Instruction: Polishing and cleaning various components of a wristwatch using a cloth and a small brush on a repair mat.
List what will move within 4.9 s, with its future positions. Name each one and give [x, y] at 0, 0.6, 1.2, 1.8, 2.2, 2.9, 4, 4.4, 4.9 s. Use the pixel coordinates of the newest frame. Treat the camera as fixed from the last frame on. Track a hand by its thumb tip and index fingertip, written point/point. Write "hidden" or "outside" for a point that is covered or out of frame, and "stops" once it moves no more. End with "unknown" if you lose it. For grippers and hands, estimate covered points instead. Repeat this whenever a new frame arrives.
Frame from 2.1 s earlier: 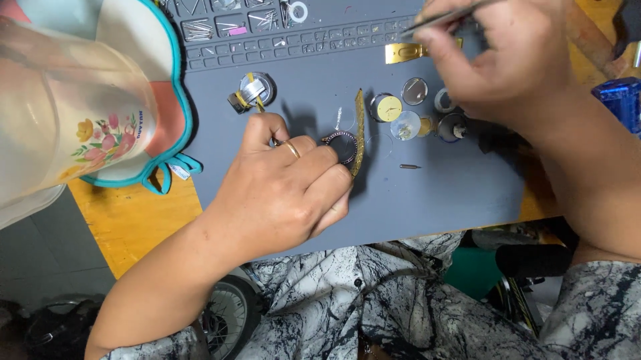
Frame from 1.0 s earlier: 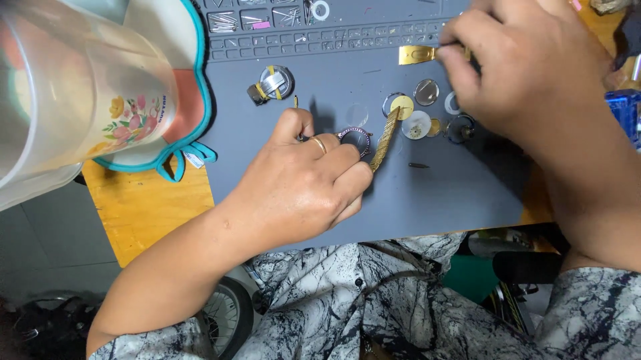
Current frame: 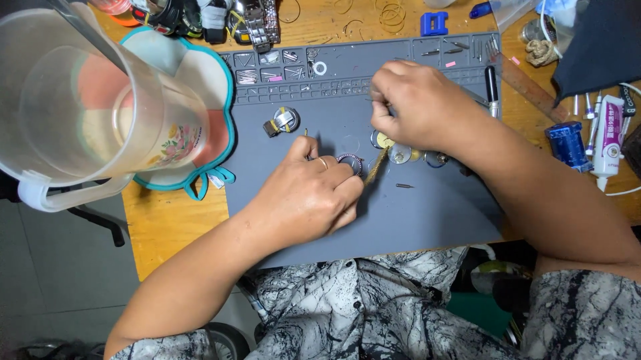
gold watch case with metal bracelet: [374, 170] [373, 169] [376, 183] [363, 166] [358, 155] [303, 139] [291, 142] [376, 164] [360, 140]
left hand: [348, 189]/[336, 194] [349, 183]/[337, 192] [353, 185]/[344, 203] [338, 175]/[332, 197] [337, 167]/[325, 192] [285, 141]/[275, 162] [281, 158]/[264, 170] [368, 167]/[343, 176] [364, 166]/[349, 176]
right hand: [382, 105]/[386, 102] [402, 111]/[405, 104] [435, 49]/[452, 55] unknown

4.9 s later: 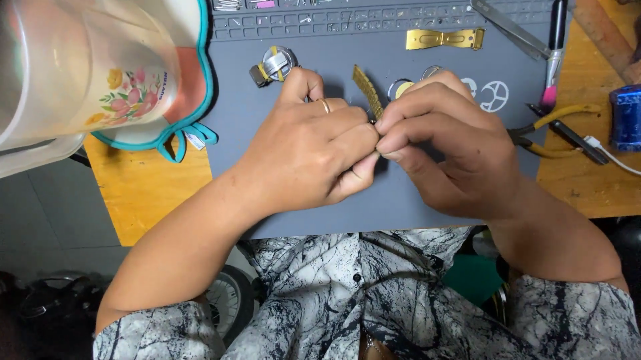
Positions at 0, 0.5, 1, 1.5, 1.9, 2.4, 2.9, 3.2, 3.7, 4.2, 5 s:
gold watch case with metal bracelet: [373, 104] [377, 104] [384, 108] [354, 161] [348, 163] [354, 167] [359, 167] [359, 167] [364, 159] [368, 151] [367, 153]
left hand: [376, 140]/[355, 151] [378, 144]/[356, 151] [376, 141]/[355, 148] [376, 160]/[342, 166] [374, 171]/[360, 177] [381, 190]/[355, 185] [379, 207]/[377, 135] [380, 208]/[378, 146] [385, 195]/[384, 146] [389, 174]/[384, 136] [382, 173]/[381, 141]
right hand: [396, 154]/[386, 144] [392, 153]/[386, 145] [386, 146]/[381, 148] [393, 161]/[368, 143] [381, 180]/[385, 134] [397, 190]/[391, 158] [404, 189]/[398, 154] [405, 190]/[399, 155] [410, 186]/[410, 149] [412, 179]/[412, 140] [407, 180]/[406, 139]

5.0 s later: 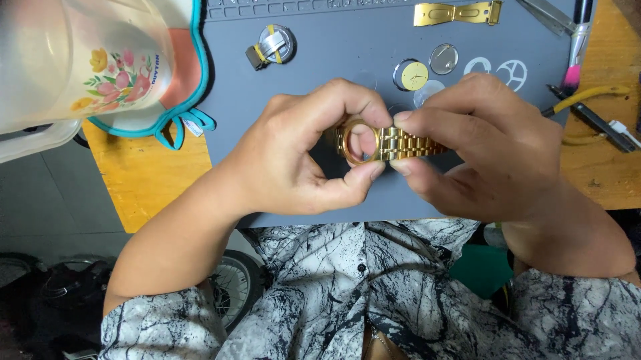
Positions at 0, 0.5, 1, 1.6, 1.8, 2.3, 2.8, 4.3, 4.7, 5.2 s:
gold watch case with metal bracelet: [365, 142] [369, 152] [379, 155] [389, 162] [388, 163] [388, 165] [389, 166] [272, 174] stops
metal tweezers: [547, 13] [547, 13] [547, 13] [547, 13] [547, 13] [547, 13] [547, 13] hidden [278, 180] [275, 187]
left hand: [380, 164]/[378, 129] [383, 166]/[381, 142] [386, 172]/[389, 119] [383, 180]/[401, 122] [383, 180]/[401, 122] [380, 181]/[401, 124] [380, 181]/[402, 125] [274, 182]/[264, 177] [268, 185]/[262, 179] [267, 182]/[264, 176]
right hand: [408, 172]/[407, 126] [412, 182]/[406, 139] [404, 184]/[410, 145] [404, 186]/[412, 153] [403, 190]/[411, 155] [402, 189]/[411, 159] [398, 189]/[413, 164] [504, 91]/[490, 95] [338, 182]/[297, 175] [331, 189]/[297, 183]

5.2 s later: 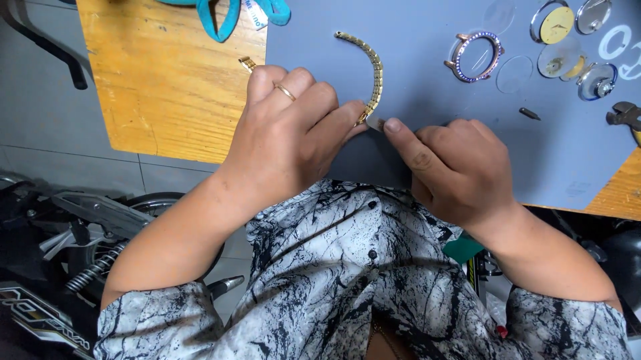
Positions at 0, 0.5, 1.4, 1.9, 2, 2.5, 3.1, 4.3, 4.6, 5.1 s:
gold watch case with metal bracelet: [369, 108] [371, 106] [373, 107] [383, 97] [386, 99] outside outside outside outside hidden
metal tweezers: [376, 124] [372, 121] [372, 123] outside outside outside outside stops
left hand: [366, 115]/[357, 108] [369, 115]/[360, 104] [372, 113]/[363, 106] [382, 117]/[370, 107] [386, 119]/[377, 113] unknown
right hand: [422, 144]/[390, 126] [420, 143]/[386, 123] [423, 144]/[388, 126] outside outside outside outside outside [576, 150]/[566, 151] outside

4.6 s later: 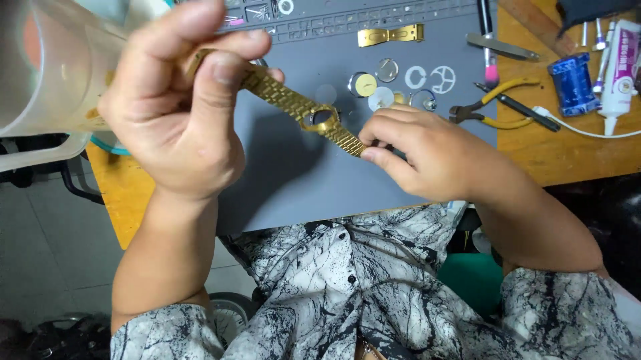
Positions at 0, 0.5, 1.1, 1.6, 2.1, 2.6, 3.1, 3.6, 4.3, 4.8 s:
gold watch case with metal bracelet: [319, 118] [352, 113] [366, 289] [385, 245] [398, 214] [408, 192] [434, 115] [399, 150] hidden hidden
dark blue polishing cloth: [595, 10] [538, 106] [491, 184] [447, 278] [401, 316] [412, 240] [414, 181] [373, 180] [363, 179] [383, 208]
right hand: [369, 153]/[373, 155] outside [599, 110]/[540, 157] [481, 125]/[369, 119] [356, 244]/[349, 207] [397, 207]/[390, 210] [435, 178]/[480, 100] [407, 201]/[413, 199] [393, 139]/[366, 131] [367, 179]/[378, 67]

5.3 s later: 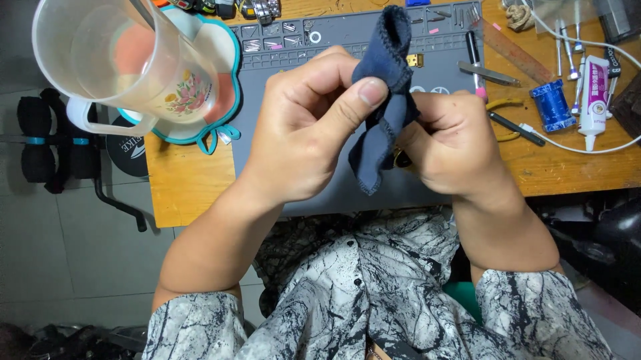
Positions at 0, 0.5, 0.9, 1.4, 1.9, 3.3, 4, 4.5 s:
gold watch case with metal bracelet: [398, 156] [373, 162] [385, 155] [391, 149] [398, 143] hidden [409, 122] [389, 164]
dark blue polishing cloth: [386, 102] [390, 90] [371, 78] [369, 99] [380, 89] [358, 92] [358, 123] [377, 120]
left hand: [378, 84]/[375, 106] [380, 93]/[386, 101] [358, 67]/[374, 59] [355, 54]/[367, 68] [351, 51]/[370, 50] [310, 44]/[329, 53] [327, 105]/[341, 85] [356, 163]/[368, 156]
right hand: [388, 118]/[396, 144] [360, 130]/[379, 127] [375, 115]/[399, 136] [409, 132]/[361, 100] [427, 107]/[425, 112] [361, 152]/[375, 161] [420, 115]/[423, 155] [407, 141]/[392, 189]

